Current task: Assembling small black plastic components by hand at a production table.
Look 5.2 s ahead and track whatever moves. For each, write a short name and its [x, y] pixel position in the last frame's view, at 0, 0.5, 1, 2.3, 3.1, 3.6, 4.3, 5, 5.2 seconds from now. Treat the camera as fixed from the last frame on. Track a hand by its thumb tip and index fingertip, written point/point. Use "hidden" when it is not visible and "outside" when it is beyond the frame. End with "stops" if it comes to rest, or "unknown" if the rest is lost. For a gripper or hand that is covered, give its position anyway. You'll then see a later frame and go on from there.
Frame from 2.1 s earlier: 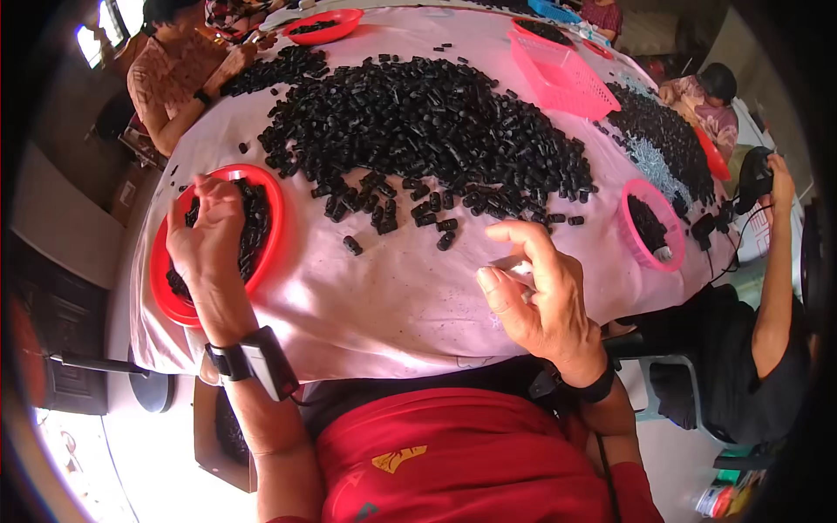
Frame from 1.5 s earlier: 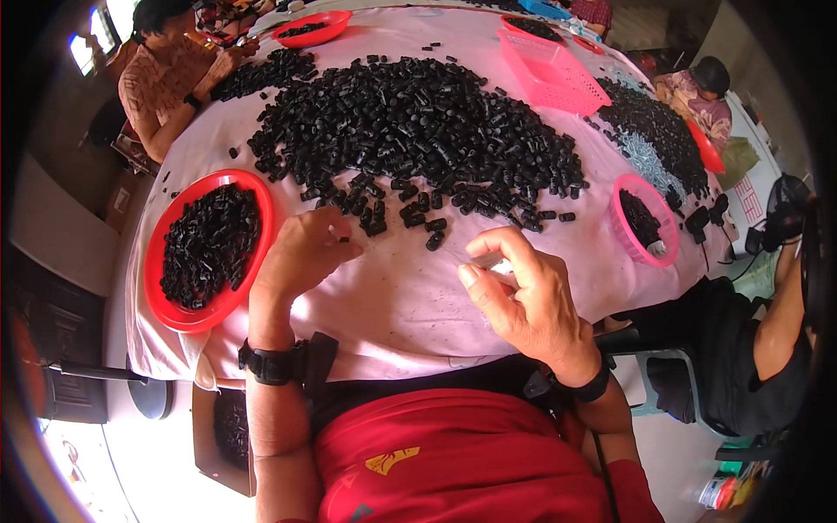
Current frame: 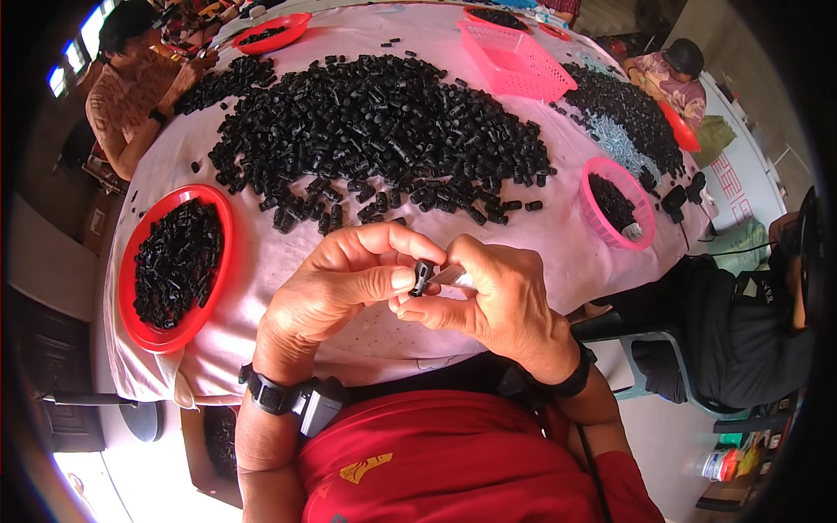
small black plastic clip: [421, 277] [422, 278] [425, 278] [424, 280] [426, 279] [425, 279] [422, 270] [422, 255] [424, 254]
small white-handled trimming blade: [452, 276] [454, 277] [456, 278] [455, 279] [454, 279] [453, 281] [459, 283] [478, 280] [484, 276]
left hand: [415, 271]/[435, 249] [412, 278]/[435, 255] [413, 276]/[441, 257] [415, 277]/[442, 260] [415, 277]/[443, 260] [415, 276]/[439, 260] [409, 265]/[434, 248] [398, 232]/[424, 225] [400, 246]/[426, 235]
right hand: [405, 308]/[450, 274] [405, 309]/[460, 280] [405, 310]/[466, 285] [406, 311]/[466, 281] [404, 310]/[462, 280] [407, 311]/[467, 288] [408, 301]/[453, 281] [433, 272]/[443, 242] [438, 272]/[442, 232]

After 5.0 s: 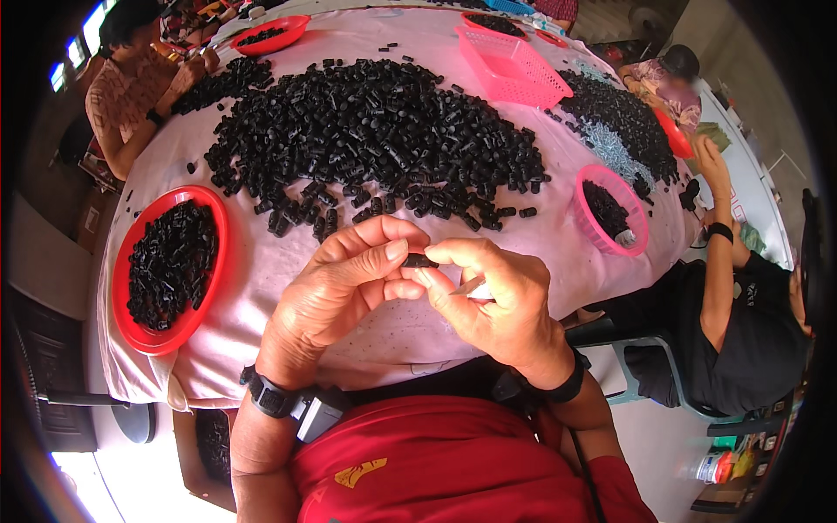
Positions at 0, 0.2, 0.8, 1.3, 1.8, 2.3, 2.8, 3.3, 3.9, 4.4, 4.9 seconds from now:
small white-handled trimming blade: [473, 286] [480, 283] [481, 276] [460, 277] [454, 271] stops
left hand: [395, 238]/[421, 231] [397, 252]/[422, 240] [400, 262]/[430, 247] stops
right hand: [429, 278]/[439, 248] [435, 278]/[439, 238] [437, 278]/[428, 240] [406, 298]/[447, 271] [404, 301]/[455, 268] [409, 294]/[459, 270] [409, 296]/[463, 279] [406, 304]/[462, 275] [407, 301]/[465, 274] stops

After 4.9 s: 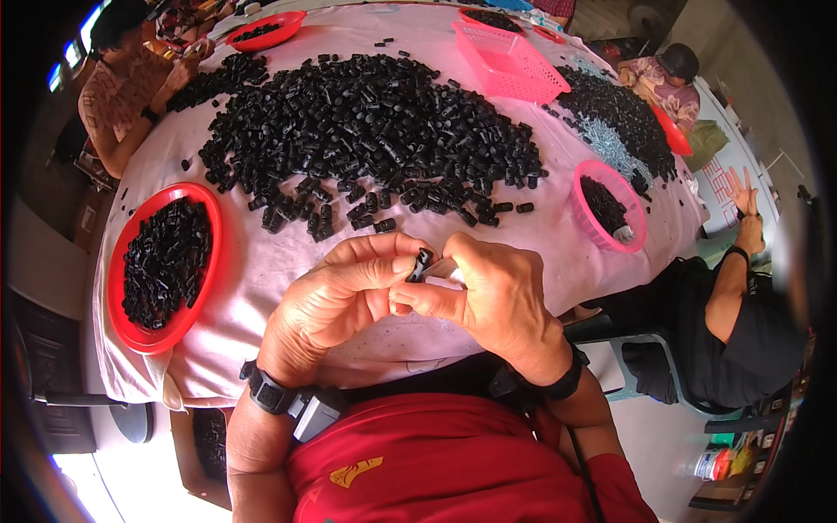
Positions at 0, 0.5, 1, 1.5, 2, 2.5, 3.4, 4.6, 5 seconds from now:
small white-handled trimming blade: [447, 269] [446, 270] [479, 274] [458, 276] [453, 273] stops
right hand: [403, 294]/[457, 272] [406, 289]/[454, 270] [428, 274]/[435, 248] [403, 301]/[450, 270] [402, 308]/[463, 272] unknown

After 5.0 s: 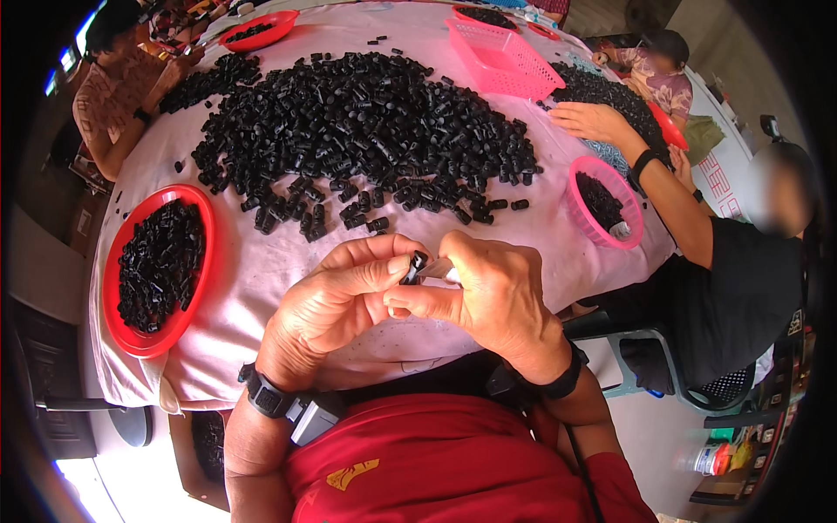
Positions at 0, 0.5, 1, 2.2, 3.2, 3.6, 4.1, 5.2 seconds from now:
small white-handled trimming blade: [443, 269] [444, 270] [460, 270] [442, 268] [436, 275] [433, 278] [468, 273] [441, 268]
left hand: [396, 258]/[420, 246] [394, 261]/[418, 249] [389, 259]/[413, 246] [397, 259]/[418, 245] [392, 259]/[417, 247] [383, 256]/[411, 244] [377, 241]/[409, 233] [394, 255]/[424, 248]
right hand: [397, 298]/[456, 270] [396, 300]/[455, 273] [412, 272]/[442, 259] [393, 300]/[455, 271] [393, 304]/[440, 275] [395, 303]/[443, 273] [423, 276]/[426, 237] [394, 301]/[445, 267]

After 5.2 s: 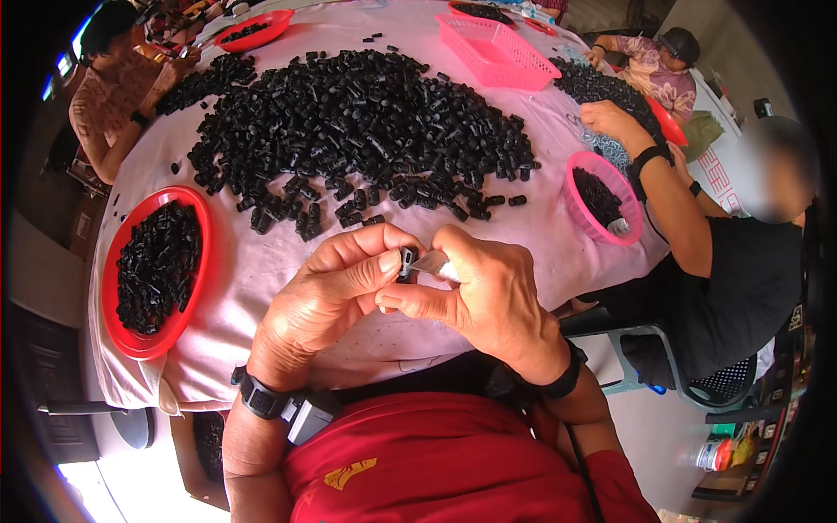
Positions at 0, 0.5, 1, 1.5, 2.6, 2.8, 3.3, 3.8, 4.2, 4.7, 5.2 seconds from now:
small black plastic clip: [407, 264] [407, 267] [406, 267] [404, 245] [405, 263] [406, 261] [406, 261] [407, 260] [406, 263] [396, 264] [396, 260]
small white-handled trimming blade: [438, 265] [439, 267] [441, 273] [470, 269] [438, 263] [436, 263] [435, 262] [436, 264] [432, 273] [477, 261] [476, 277]
left hand: [389, 254]/[419, 246] [390, 256]/[418, 248] [392, 253]/[419, 247] [370, 236]/[404, 220] [391, 248]/[424, 238] [392, 245]/[424, 237] [393, 246]/[421, 236] [392, 250]/[412, 233] [392, 250]/[414, 237] [381, 252]/[407, 232] [380, 246]/[400, 229]
right hand: [391, 300]/[442, 265] [387, 302]/[448, 272] [393, 298]/[438, 268] [419, 270]/[426, 236] [386, 299]/[436, 255] [386, 294]/[436, 256] [388, 291]/[436, 261] [389, 293]/[439, 269] [387, 299]/[434, 276] [421, 258]/[430, 240] [425, 270]/[430, 253]

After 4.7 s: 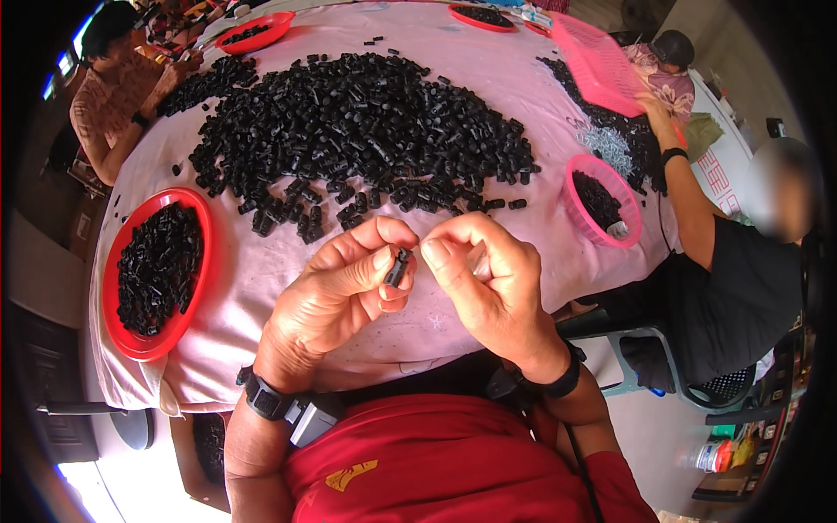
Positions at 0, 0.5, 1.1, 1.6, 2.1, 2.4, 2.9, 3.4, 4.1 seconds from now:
small white-handled trimming blade: [477, 264] [477, 279] [470, 275] [451, 272] [441, 267] stops
right hand: [422, 261]/[431, 242] [427, 273]/[431, 256] [424, 275]/[415, 236] [398, 300]/[438, 261] [392, 304]/[445, 265] [394, 298]/[447, 264] [391, 303]/[447, 269] [392, 298]/[450, 267] [391, 296]/[450, 265]

